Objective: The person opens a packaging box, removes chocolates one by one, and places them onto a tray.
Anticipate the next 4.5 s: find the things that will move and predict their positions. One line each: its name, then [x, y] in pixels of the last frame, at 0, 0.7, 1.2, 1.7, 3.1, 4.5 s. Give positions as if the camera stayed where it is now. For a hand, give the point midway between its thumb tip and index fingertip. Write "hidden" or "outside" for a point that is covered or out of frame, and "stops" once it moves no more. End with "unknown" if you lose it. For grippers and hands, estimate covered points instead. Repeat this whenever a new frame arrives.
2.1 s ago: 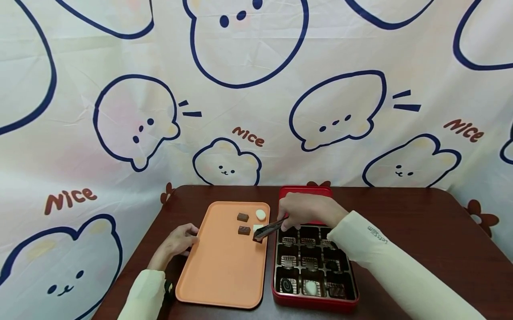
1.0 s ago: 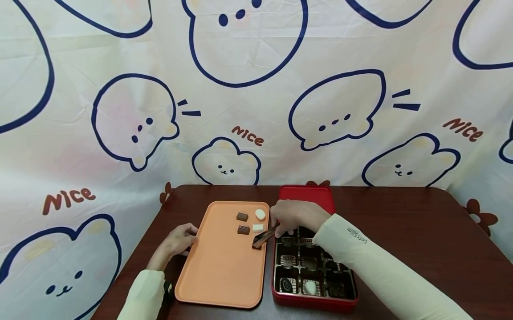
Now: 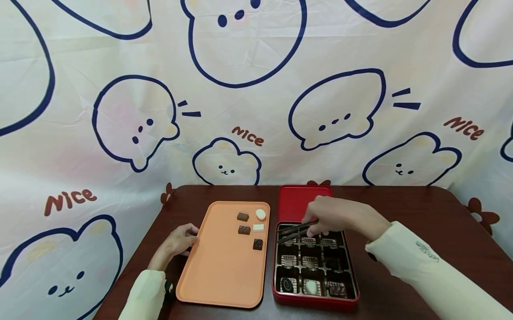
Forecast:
dark tongs: [297, 231] [337, 242] [350, 252] [347, 255] [342, 256] [295, 222]
dark round chocolate: [333, 265] [333, 265] [333, 265] [333, 265] [333, 264] [281, 229]
right hand: [299, 232] [342, 248] [356, 257] [355, 258] [349, 258] [306, 228]

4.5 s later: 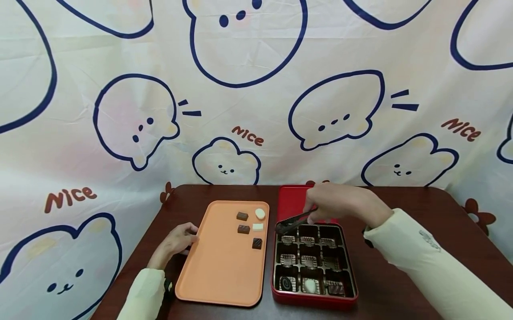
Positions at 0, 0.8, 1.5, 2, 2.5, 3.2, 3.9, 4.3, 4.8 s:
dark tongs: [295, 220] [257, 230] [252, 234] [255, 229] [285, 234] [304, 260] [299, 269] [295, 275] [294, 277]
dark round chocolate: [281, 228] [247, 238] [242, 243] stops
right hand: [305, 226] [265, 232] [261, 237] [262, 234] [289, 237] [308, 262] [306, 275] stops

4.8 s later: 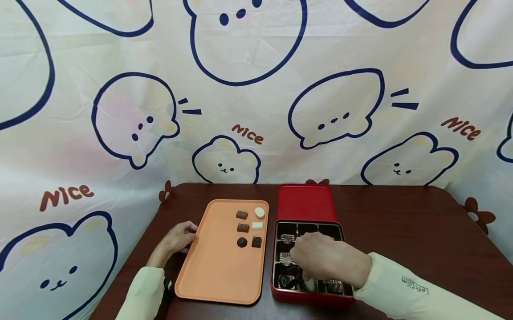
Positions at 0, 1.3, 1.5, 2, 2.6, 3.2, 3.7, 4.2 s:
dark tongs: [293, 275] [298, 263] [296, 261] [285, 247] [270, 241] [262, 246] stops
dark oval chocolate: [285, 281] [286, 273] [283, 269] [271, 258] [258, 251] [252, 256] stops
right hand: [304, 274] [305, 266] [305, 264] [292, 254] [280, 246] [270, 249] stops

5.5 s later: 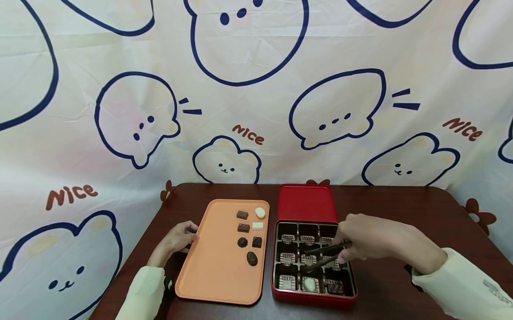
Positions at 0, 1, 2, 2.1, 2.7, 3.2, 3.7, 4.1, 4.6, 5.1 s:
dark tongs: [327, 254] [325, 273] [320, 276] [320, 276] [322, 269] [315, 251] [321, 264] [323, 271] [322, 272] [320, 275]
white heart-shaped chocolate: [309, 284] [309, 284] [309, 281] [310, 281] [307, 274] [311, 284] stops
right hand: [330, 258] [332, 275] [328, 277] [328, 277] [329, 272] [321, 258] [331, 268] [332, 271] stops

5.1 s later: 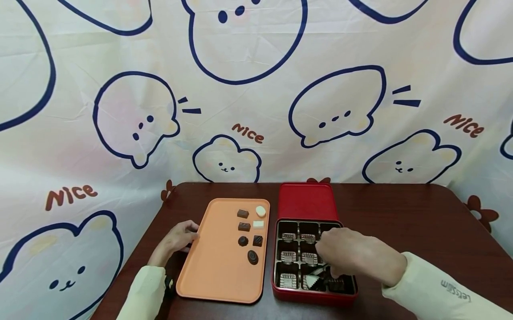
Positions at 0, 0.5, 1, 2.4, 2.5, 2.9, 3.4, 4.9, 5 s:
dark tongs: [321, 274] [320, 266] [314, 248] [256, 239] [255, 239] [246, 241] [242, 244] [344, 254] [347, 259]
white heart-shaped chocolate: [311, 280] [309, 274] [299, 256] [244, 246] [243, 246] [236, 247] [233, 250] stops
right hand: [331, 271] [331, 268] [324, 254] [265, 241] [263, 241] [253, 243] [250, 245] [355, 262] [358, 264]

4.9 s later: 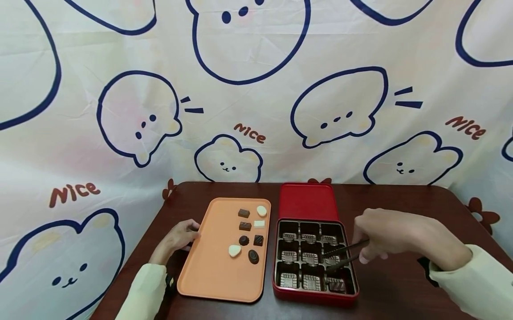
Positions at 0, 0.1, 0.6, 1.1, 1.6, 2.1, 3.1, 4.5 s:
dark tongs: [345, 254] [348, 259] [350, 272] [347, 273] [346, 275] [347, 272] [338, 251] [268, 246]
dark ridged rectangular chocolate: [337, 286] [337, 286] [337, 286] [337, 286] [337, 286] [337, 284] [324, 262] [255, 254]
right hand: [356, 262] [358, 264] [361, 274] [355, 276] [356, 274] [356, 273] [351, 258] [280, 248]

